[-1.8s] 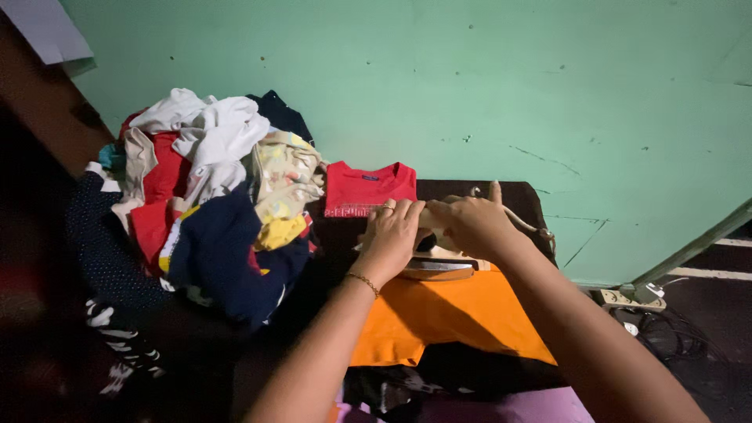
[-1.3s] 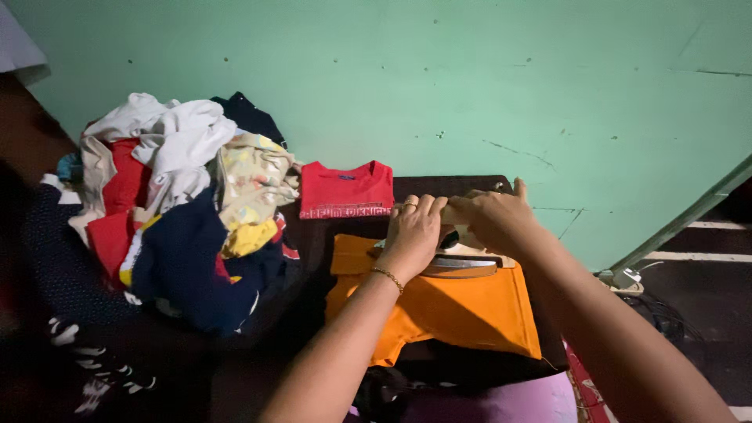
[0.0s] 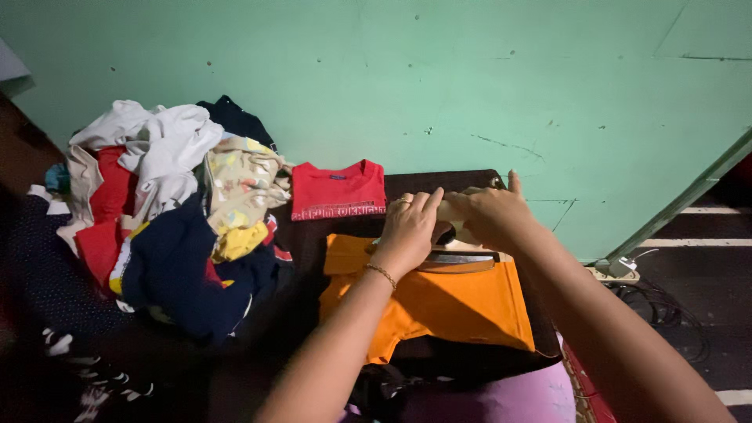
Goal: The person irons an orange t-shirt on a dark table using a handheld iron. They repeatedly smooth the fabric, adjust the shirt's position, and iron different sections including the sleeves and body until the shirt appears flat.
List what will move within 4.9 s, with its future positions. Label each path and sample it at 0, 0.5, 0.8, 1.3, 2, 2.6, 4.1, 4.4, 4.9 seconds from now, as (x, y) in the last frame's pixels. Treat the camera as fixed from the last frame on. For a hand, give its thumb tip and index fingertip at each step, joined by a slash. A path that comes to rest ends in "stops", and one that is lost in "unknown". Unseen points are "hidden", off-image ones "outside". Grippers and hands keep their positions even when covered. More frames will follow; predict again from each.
cream clothes iron: (455, 233) (447, 233) (446, 230) (472, 187) (468, 147) (475, 154) (472, 148) stops
orange t-shirt: (429, 298) (429, 298) (429, 298) (429, 298) (429, 298) (429, 298) (418, 260) stops
left hand: (421, 223)/(438, 191) (408, 218)/(409, 195) (411, 217)/(408, 206) (435, 185)/(431, 151) (409, 275)/(399, 241) (412, 286)/(396, 254) (356, 268)/(355, 262) (360, 266)/(359, 257) (351, 307)/(366, 285)
right hand: (468, 230)/(450, 201) (435, 232)/(437, 206) (422, 225)/(423, 204) (461, 168)/(472, 140) (481, 148)/(498, 139) (485, 175)/(501, 158) (497, 276)/(496, 267) (495, 276)/(495, 265) (506, 308)/(474, 280)

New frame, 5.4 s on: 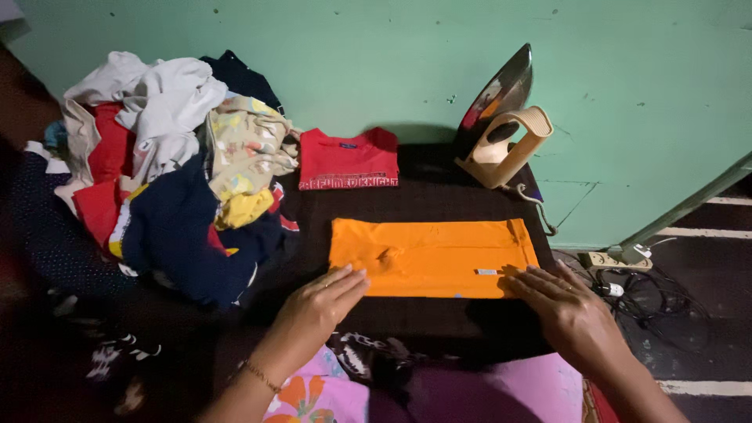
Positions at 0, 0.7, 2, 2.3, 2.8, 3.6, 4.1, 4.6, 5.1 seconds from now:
cream clothes iron: (502, 129) (502, 129) (516, 154) (510, 259) (504, 284) (478, 288) (446, 287) (421, 285) (443, 295)
orange t-shirt: (430, 258) (434, 272) (429, 278) stops
left hand: (345, 304)/(362, 282) (400, 274)/(379, 241) (420, 211)/(391, 154) (463, 250)/(445, 177) (457, 281)/(455, 231) (432, 289)/(437, 254) (407, 288)/(411, 253) (379, 290)/(383, 254) (406, 295)/(411, 259)
right hand: (534, 301)/(508, 279) (476, 257)/(499, 220) (520, 129)/(532, 104) (472, 253)/(478, 211) (463, 288)/(456, 239) (432, 299)/(456, 258) (439, 279)/(435, 250) (416, 276)/(415, 257) (443, 280)/(439, 262)

